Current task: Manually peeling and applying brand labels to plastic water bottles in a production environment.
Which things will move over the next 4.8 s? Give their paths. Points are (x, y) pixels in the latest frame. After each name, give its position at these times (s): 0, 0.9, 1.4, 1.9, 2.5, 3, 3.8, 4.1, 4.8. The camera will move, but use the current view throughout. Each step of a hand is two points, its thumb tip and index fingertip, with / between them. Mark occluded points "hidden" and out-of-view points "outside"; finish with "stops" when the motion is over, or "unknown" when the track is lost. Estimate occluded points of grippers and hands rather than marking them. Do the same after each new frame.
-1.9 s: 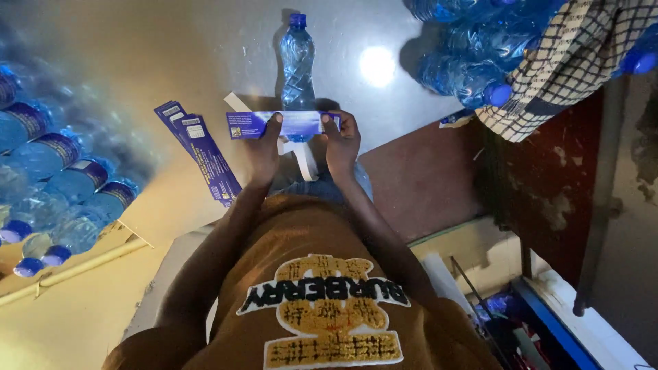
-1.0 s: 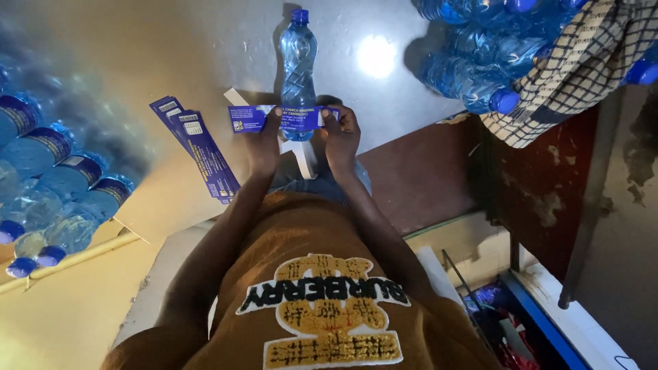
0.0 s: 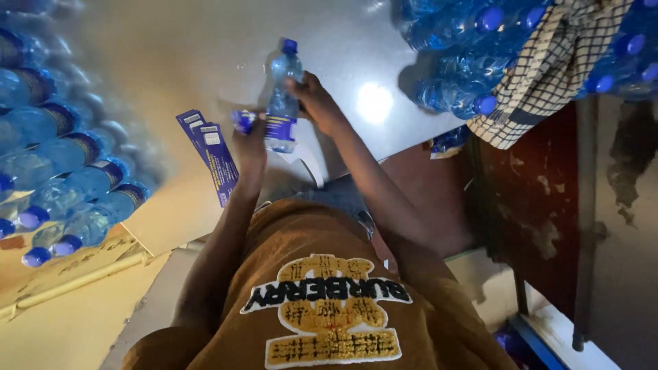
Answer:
blue plastic water bottle: (285, 98) (328, 120) (273, 104) (61, 24) hidden hidden hidden hidden hidden
purple brand label: (273, 127) (303, 180) (260, 134) (94, 40) hidden hidden hidden hidden hidden
purple brand label: (219, 164) (219, 164) (219, 164) (219, 164) (219, 164) (232, 170) (236, 174) (243, 158) (231, 191)
white backing paper strip: hidden hidden hidden (277, 137) (329, 147) (336, 147) (327, 142) stops
white backing paper strip: hidden hidden hidden hidden hidden hidden (236, 172) (243, 156) (235, 184)
left hand: (267, 113)/(264, 115) (282, 151)/(274, 150) (278, 139)/(237, 97) (93, 23)/(35, 41) (188, 89)/(150, 90) (235, 144)/(207, 139) (244, 147)/(233, 132) (230, 146)/(216, 135) (220, 142)/(226, 146)
right hand: (279, 83)/(292, 73) (387, 83)/(296, 83) (255, 141)/(267, 74) (288, 153)/(295, 125) (352, 149)/(348, 147) (357, 179)/(363, 167) (263, 143)/(276, 119) (242, 149)/(250, 123) (242, 143)/(245, 145)

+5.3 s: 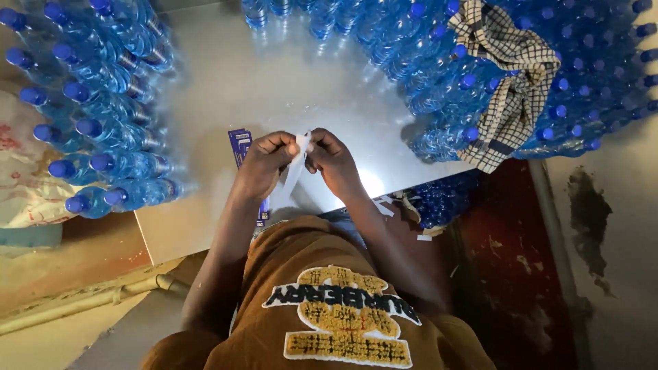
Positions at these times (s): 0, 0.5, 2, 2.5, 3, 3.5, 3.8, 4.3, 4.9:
blue plastic water bottle: hidden hidden hidden hidden (322, 107) (323, 125) (319, 135) stops
purple brand label: (294, 164) (315, 163) (413, 145) (540, 157) (414, 54) (348, 64) (334, 110) (342, 104) (334, 110)
white backing paper strip: (294, 164) (301, 157) (340, 136) (348, 193) stops
left hand: (301, 144)/(300, 149) (295, 131)/(292, 134) (332, 128)/(325, 130) (330, 62)/(314, 32) (329, 109)/(319, 101) (326, 133)/(322, 120) (310, 139)/(304, 144) (304, 139)/(301, 145) (298, 146)/(296, 149)
right hand: (307, 145)/(305, 144) (318, 149)/(311, 145) (430, 171)/(430, 163) (532, 191)/(532, 187) (407, 135)/(415, 135) (347, 138)/(354, 126) (344, 162)/(348, 163) (344, 149)/(343, 158) (341, 153)/(341, 161)

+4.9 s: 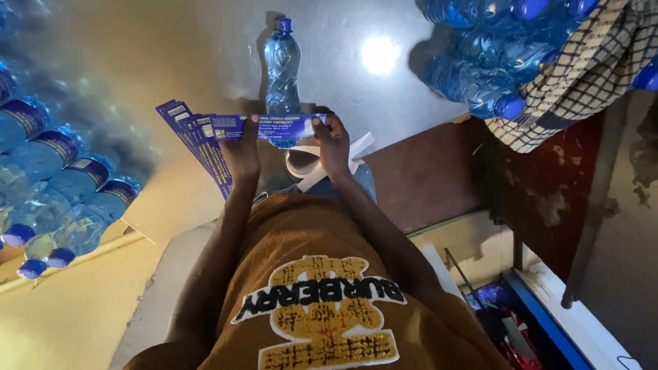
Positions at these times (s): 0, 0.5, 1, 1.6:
blue plastic water bottle: (282, 82) (276, 82) (263, 74) (265, 72)
purple brand label: (269, 126) (268, 125) (261, 117) (254, 117)
left hand: (254, 117)/(251, 122) (246, 104)/(244, 110) (249, 105)/(252, 101) (233, 103)/(234, 104)
right hand: (315, 116)/(316, 125) (295, 114)/(300, 124) (283, 90)/(276, 90) (249, 71)/(258, 68)

